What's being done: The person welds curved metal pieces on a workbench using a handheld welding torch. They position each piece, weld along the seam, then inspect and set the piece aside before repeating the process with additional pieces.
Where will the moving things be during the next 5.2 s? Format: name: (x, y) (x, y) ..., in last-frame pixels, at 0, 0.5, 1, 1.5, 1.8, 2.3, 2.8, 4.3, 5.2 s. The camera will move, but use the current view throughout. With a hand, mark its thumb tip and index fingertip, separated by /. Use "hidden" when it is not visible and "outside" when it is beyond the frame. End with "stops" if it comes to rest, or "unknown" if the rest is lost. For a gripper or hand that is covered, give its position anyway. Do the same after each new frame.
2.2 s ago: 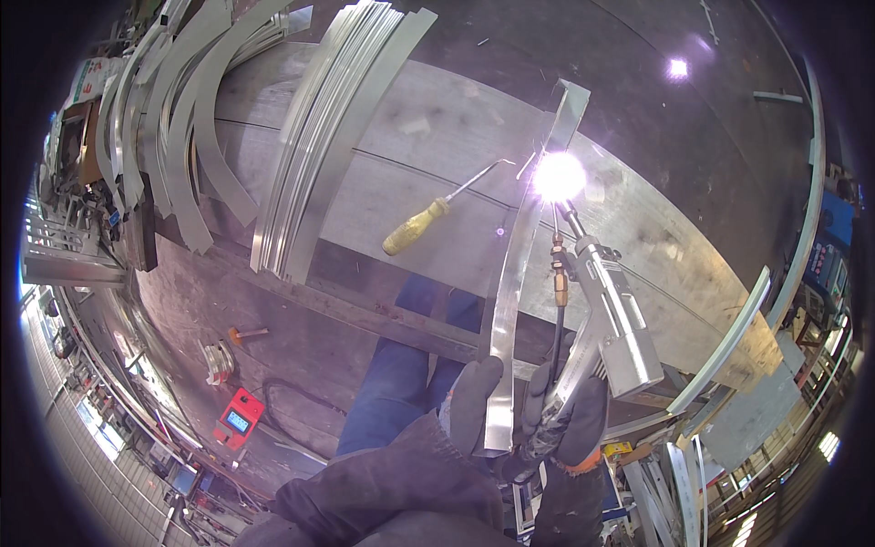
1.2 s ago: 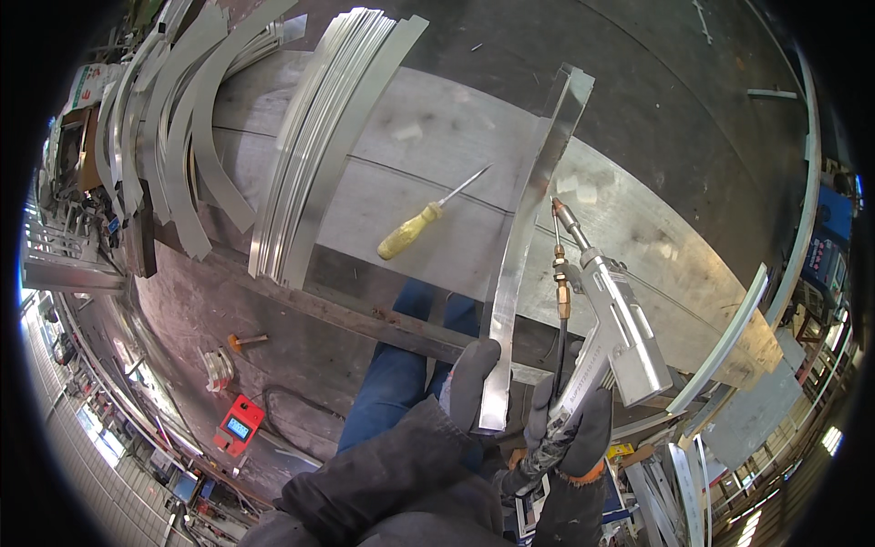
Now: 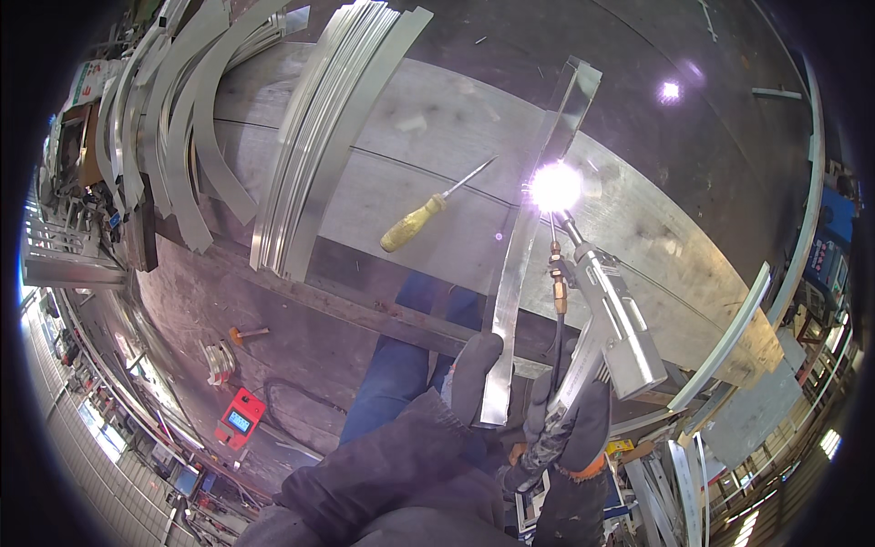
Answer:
curved metal tube piece: (528, 222) (528, 223) (543, 204) stops
handheld welding torch: (611, 312) (604, 323) (623, 342) (624, 314) (620, 310) (618, 308) (608, 321) (614, 311) (600, 332)
left hand: (487, 339)/(533, 336) (492, 336)/(533, 339) (490, 340)/(494, 350) (498, 326)/(501, 336) (498, 327)/(501, 336) (497, 324)/(512, 343) (500, 327)/(502, 333) stops
right hand: (604, 381)/(546, 387) (596, 393)/(537, 400) (610, 417)/(541, 415) (610, 385)/(565, 356) (609, 381)/(559, 367) (603, 377)/(547, 386) (597, 389)/(542, 394) (602, 380)/(544, 386) (586, 397)/(538, 398)

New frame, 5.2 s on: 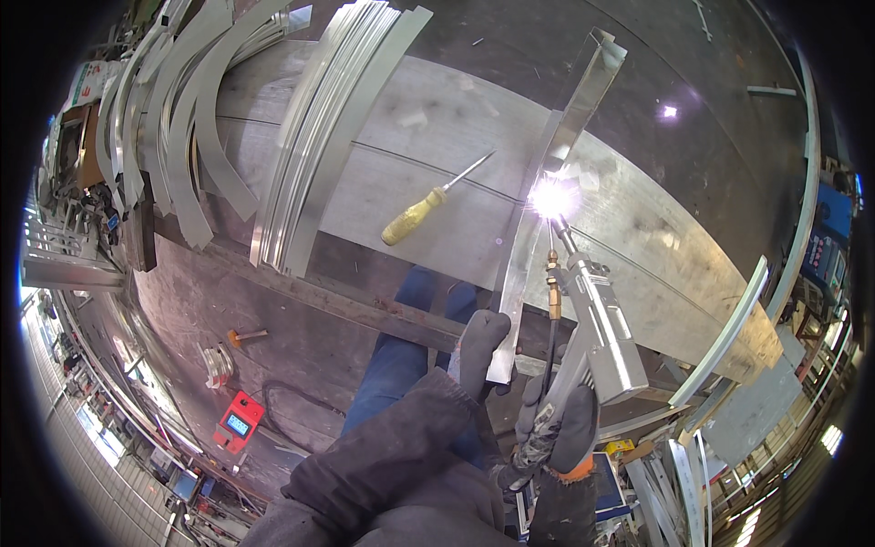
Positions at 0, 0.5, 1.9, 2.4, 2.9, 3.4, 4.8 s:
curved metal tube piece: (541, 191) (550, 190) (552, 172) (550, 170) (554, 168) (556, 168) (748, 243)
handheld welding torch: (602, 321) (619, 341) (622, 297) (615, 307) (608, 317) (604, 329) (666, 262)
left hand: (501, 320)/(505, 328) (508, 325)/(496, 338) (513, 300)/(514, 305) (513, 297)/(512, 306) (514, 299)/(511, 308) (514, 299)/(513, 308) (543, 444)/(538, 412)
right hand: (590, 386)/(541, 389) (608, 409)/(545, 408) (613, 363)/(554, 371) (605, 372)/(550, 377) (598, 382)/(557, 363) (593, 389)/(542, 397) (549, 415)/(548, 356)

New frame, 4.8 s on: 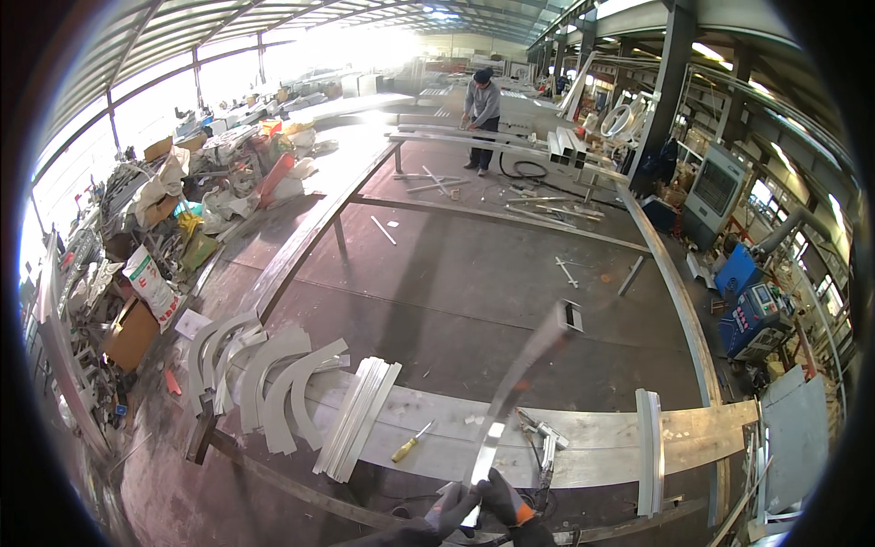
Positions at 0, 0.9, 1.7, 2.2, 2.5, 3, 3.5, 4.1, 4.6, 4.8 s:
curved metal tube piece: (509, 390) (452, 469) (482, 435) (516, 424) (506, 410) (454, 444) (452, 452) (446, 454) stops
handheld welding torch: (550, 436) (550, 436) (550, 436) (550, 436) (550, 436) (558, 449) (531, 451) (493, 465) stops
left hand: (476, 495)/(474, 493) (400, 522)/(413, 507) (405, 530)/(432, 516) (474, 529)/(481, 522) (480, 512)/(479, 511) (455, 501)/(456, 511) (455, 504)/(456, 515) (455, 497)/(462, 508) (459, 512)/(460, 521) (460, 504)/(460, 513)
right hand: (474, 484)/(470, 472) (533, 437)/(533, 426) (460, 481)/(469, 459) (490, 455)/(499, 436) (520, 436)/(509, 430) (542, 471)/(556, 470) (520, 471)/(512, 475) (490, 483)/(474, 500) stops

